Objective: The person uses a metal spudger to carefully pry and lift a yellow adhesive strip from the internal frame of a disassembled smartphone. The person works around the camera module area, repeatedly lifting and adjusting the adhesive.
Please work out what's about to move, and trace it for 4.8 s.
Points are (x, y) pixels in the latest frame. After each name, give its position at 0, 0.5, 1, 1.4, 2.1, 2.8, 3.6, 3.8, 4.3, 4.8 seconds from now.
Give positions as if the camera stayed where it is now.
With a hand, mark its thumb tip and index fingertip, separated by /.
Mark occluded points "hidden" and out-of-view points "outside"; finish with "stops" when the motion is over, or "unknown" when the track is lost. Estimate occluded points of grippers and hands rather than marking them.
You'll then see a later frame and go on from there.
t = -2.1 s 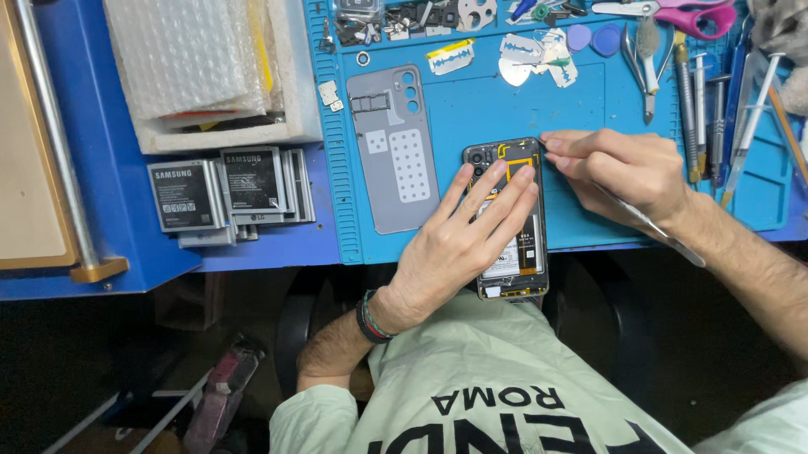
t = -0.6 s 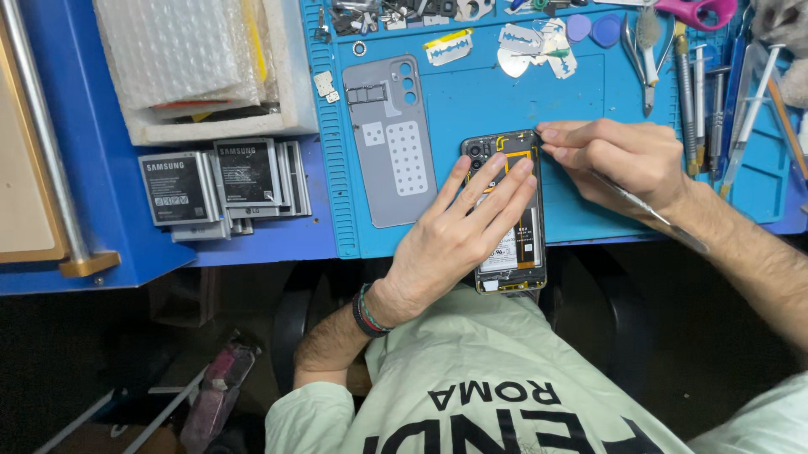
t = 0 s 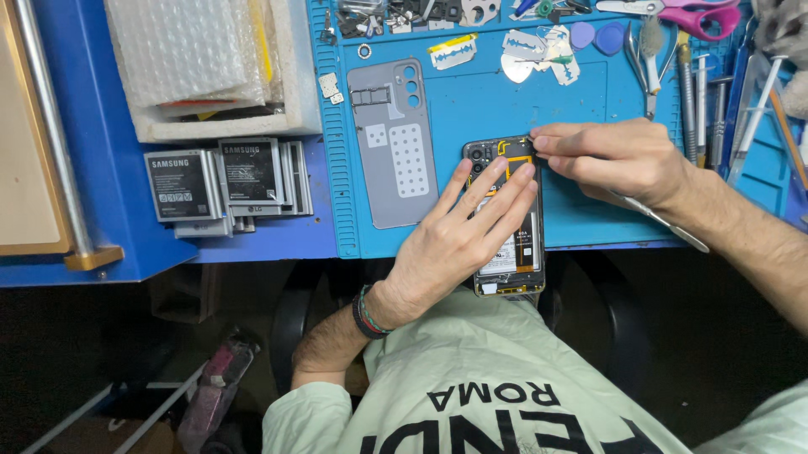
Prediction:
metal spudger: (627, 199) (634, 198) (628, 195) (634, 194) (630, 192) (629, 191) (624, 194) (627, 195) (631, 184) (637, 180)
right hand: (568, 171)/(560, 162) (562, 156)/(573, 166) (556, 152)/(561, 165) (557, 156)/(574, 168) (558, 151)/(565, 164) (551, 151)/(563, 165) (557, 164)/(563, 166) (567, 164)/(564, 166) (556, 152)/(559, 165) (563, 155)/(563, 164)

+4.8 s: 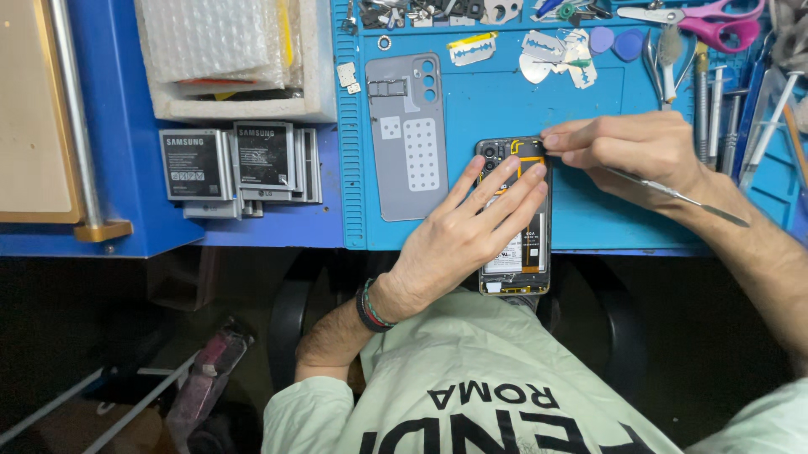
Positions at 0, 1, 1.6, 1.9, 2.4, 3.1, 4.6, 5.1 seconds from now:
metal spudger: (649, 184) (649, 185) (670, 180) (728, 158) (593, 115) (595, 133) (708, 167) (682, 201)
left hand: (508, 206)/(542, 187) (508, 205)/(543, 188) (507, 208)/(543, 188) (503, 203)/(544, 186) (501, 208)/(542, 184) (502, 209)/(543, 184) (504, 222)/(546, 195) (503, 222)/(530, 208)
right hand: (577, 156)/(575, 166) (576, 156)/(579, 163) (588, 151)/(595, 159) (688, 140)/(642, 171) (538, 138)/(542, 130) (580, 126)/(585, 123) (619, 133)/(630, 127) (595, 158)/(619, 159)

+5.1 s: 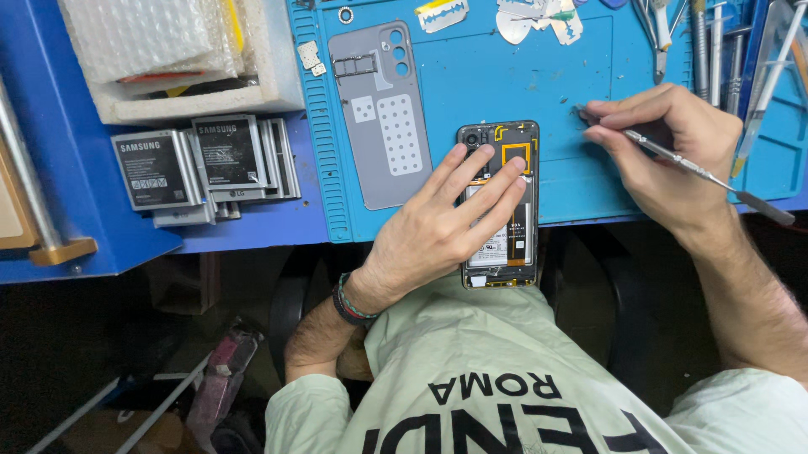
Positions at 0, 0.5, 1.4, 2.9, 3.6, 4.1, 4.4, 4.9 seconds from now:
metal spudger: (680, 161) (673, 144) (645, 173) (631, 174) (625, 167) (635, 165) (629, 168) (640, 158)
right hand: (585, 123)/(610, 122) (567, 125)/(598, 129) (556, 138)/(586, 149) (547, 134)/(571, 148) (541, 138)/(564, 145) (548, 134)/(573, 146) (545, 136)/(565, 146) (551, 131)/(578, 143)

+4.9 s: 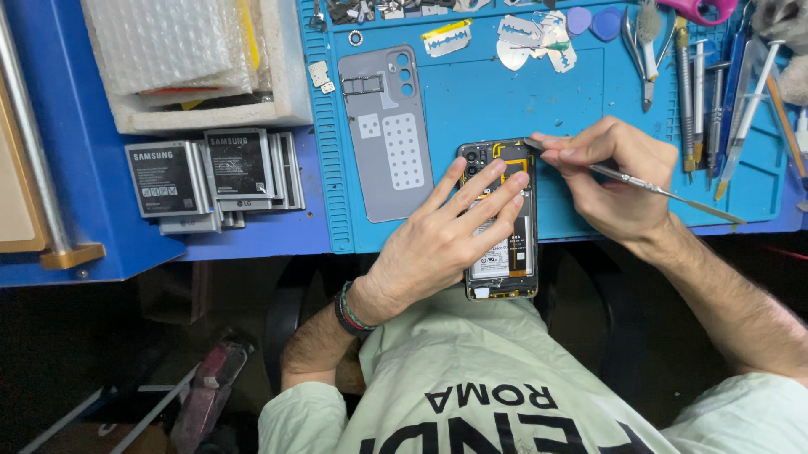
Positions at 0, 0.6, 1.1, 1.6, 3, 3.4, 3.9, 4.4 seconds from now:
metal spudger: (630, 180) (627, 176) (633, 176) (638, 173) (545, 121) (549, 138) (600, 97) (670, 129)
right hand: (547, 152)/(572, 164) (541, 155)/(563, 163) (544, 153)/(570, 164) (550, 151)/(577, 163) (524, 132)/(530, 127) (547, 131)/(541, 124) (583, 102)/(595, 97) (719, 98)/(666, 92)

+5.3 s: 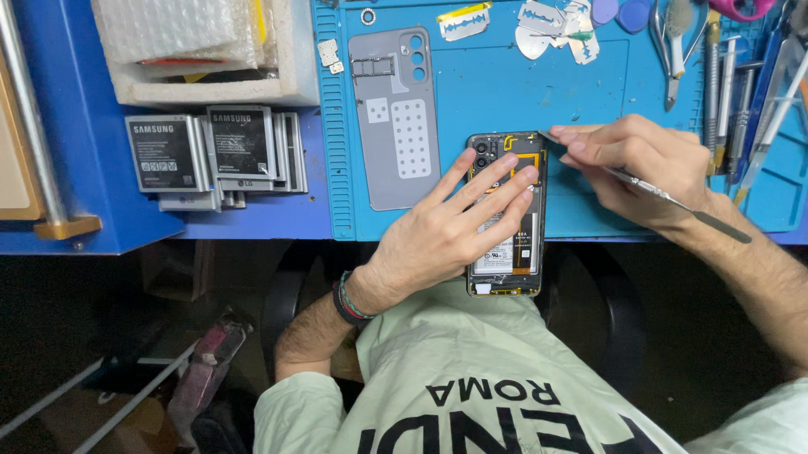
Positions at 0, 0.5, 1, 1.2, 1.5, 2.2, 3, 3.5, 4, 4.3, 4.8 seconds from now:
metal spudger: (641, 185) (633, 197) (643, 190) (642, 188) (637, 188) (647, 185) (639, 184) (656, 181) stops

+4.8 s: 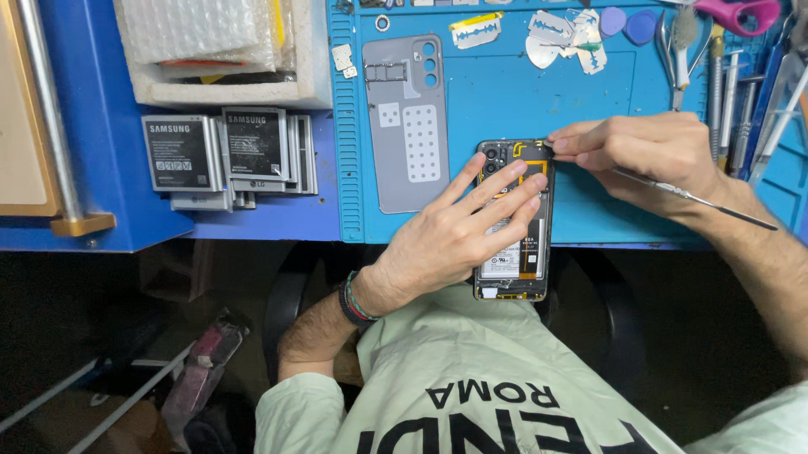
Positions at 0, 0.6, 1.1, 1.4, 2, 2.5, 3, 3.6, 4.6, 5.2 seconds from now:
metal spudger: (663, 185) (644, 190) (603, 142) (580, 115) (546, 152) (571, 131) (588, 134) (601, 115) (694, 184) (634, 200)
right hand: (581, 158)/(591, 169) (567, 160)/(576, 169) (613, 98)/(603, 135) (533, 148)/(529, 121) (548, 132)/(547, 125) (548, 136)/(552, 136) (566, 138)/(566, 141) (569, 107)/(624, 136) (591, 154)/(600, 151) (564, 165)/(570, 174)

